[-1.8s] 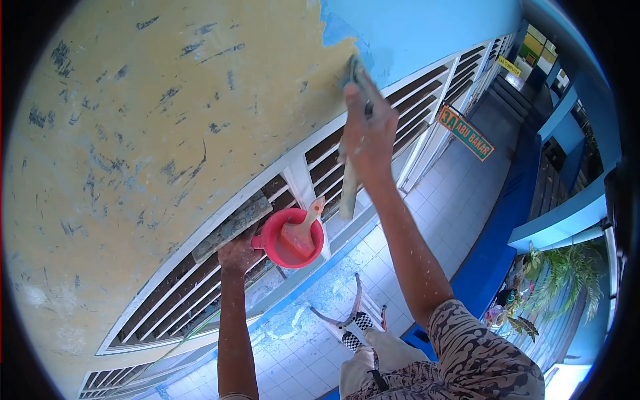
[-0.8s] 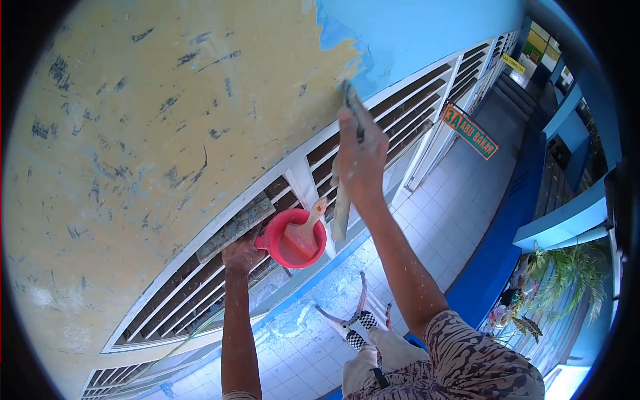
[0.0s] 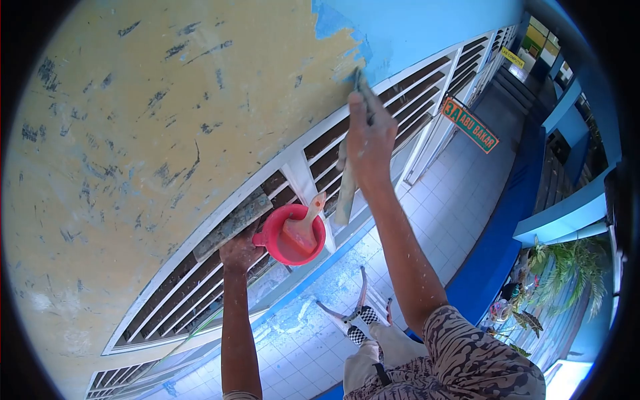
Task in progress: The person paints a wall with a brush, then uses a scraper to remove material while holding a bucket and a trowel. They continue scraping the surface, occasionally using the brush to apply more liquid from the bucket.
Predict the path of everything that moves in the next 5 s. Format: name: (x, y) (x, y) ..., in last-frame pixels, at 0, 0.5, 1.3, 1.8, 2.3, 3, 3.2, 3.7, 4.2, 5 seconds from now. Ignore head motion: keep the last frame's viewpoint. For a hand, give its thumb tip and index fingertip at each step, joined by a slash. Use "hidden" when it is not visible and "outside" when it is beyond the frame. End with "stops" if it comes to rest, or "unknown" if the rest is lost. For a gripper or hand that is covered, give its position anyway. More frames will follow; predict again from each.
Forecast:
metal paint scraper with long handle: (352, 146) (353, 141) (362, 129) (360, 128) (361, 134) (340, 158) (350, 148) (353, 145) (352, 156) (348, 166)
right hand: (353, 100)/(354, 98) (353, 97)/(353, 93) (363, 83)/(363, 77) (360, 77)/(360, 73) (361, 81)/(366, 74) (342, 113)/(351, 100) (350, 107)/(351, 102) (360, 97)/(357, 92) (356, 106)/(361, 92) (355, 113)/(358, 101)

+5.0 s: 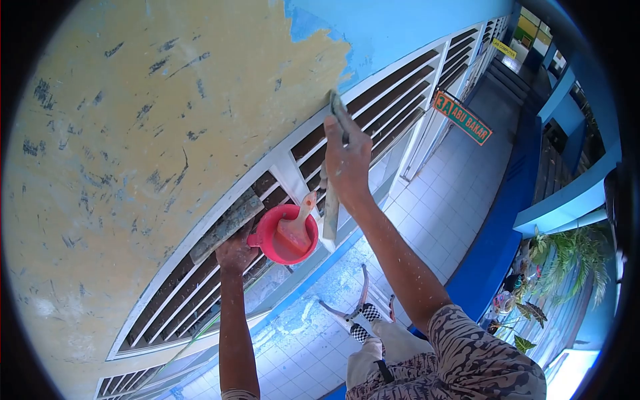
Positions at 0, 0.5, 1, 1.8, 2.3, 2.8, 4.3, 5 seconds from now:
metal paint scraper with long handle: (333, 164) (335, 162) (341, 154) (347, 152) (351, 146) (352, 144) (404, 298) (395, 241)
right hand: (337, 111)/(341, 99) (338, 111)/(343, 96) (344, 108)/(347, 100) (347, 106)/(342, 107) (351, 105)/(348, 105) (350, 104)/(346, 99) (405, 305)/(404, 301) (401, 212)/(389, 218)

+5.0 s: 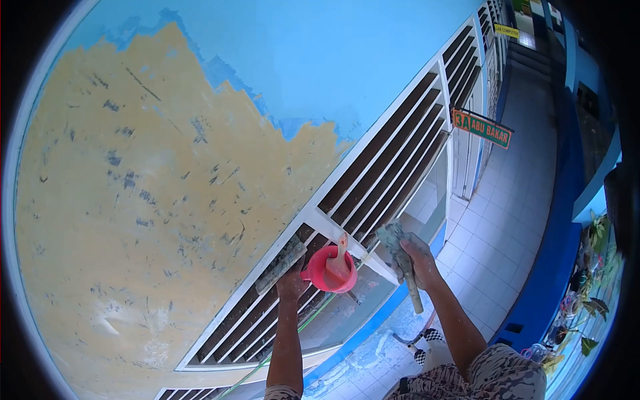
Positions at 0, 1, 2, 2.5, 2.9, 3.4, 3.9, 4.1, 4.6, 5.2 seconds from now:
metal paint scraper with long handle: (404, 264) (345, 201) (344, 202) (346, 202) (342, 204) (339, 194) (372, 199) (379, 197) (353, 198) (340, 200)
right hand: (404, 239)/(398, 246) (344, 168)/(334, 182) (344, 167)/(332, 178) (343, 165)/(334, 179) (345, 166)/(334, 177) (351, 155)/(338, 162) (368, 173)/(364, 171) (369, 177)/(368, 177) (339, 185)/(349, 174) (329, 188)/(344, 172)

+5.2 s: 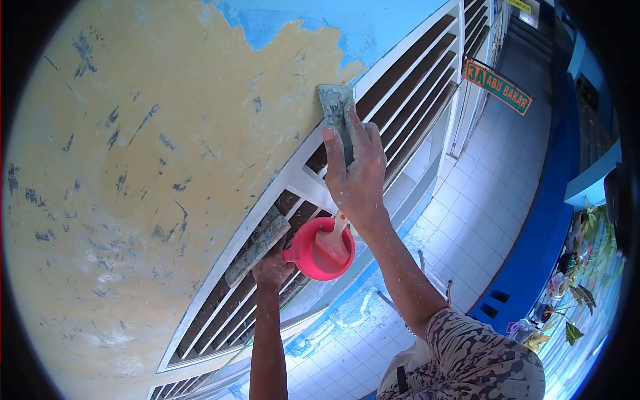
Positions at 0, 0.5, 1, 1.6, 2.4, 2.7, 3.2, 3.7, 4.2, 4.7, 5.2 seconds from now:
metal paint scraper with long handle: (345, 155) (351, 150) (346, 149) (408, 127) (390, 141) (393, 132) (409, 126) (375, 150) (387, 128) (389, 124) (393, 119)
right hand: (326, 135)/(350, 111) (334, 124)/(354, 104) (332, 123)/(351, 104) (390, 98)/(387, 90) (372, 115)/(369, 101) (378, 99)/(376, 90) (389, 95)/(388, 86) (355, 132)/(351, 117) (372, 108)/(371, 96) (375, 102)/(375, 87) (379, 96)/(378, 82)

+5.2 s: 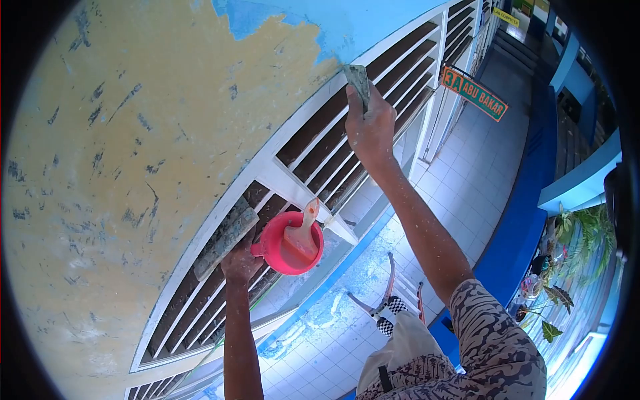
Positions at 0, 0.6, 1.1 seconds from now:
metal paint scraper with long handle: (365, 115) (364, 124) (346, 140)
right hand: (353, 92)/(353, 79) (348, 97)/(347, 89) (330, 117)/(326, 97)

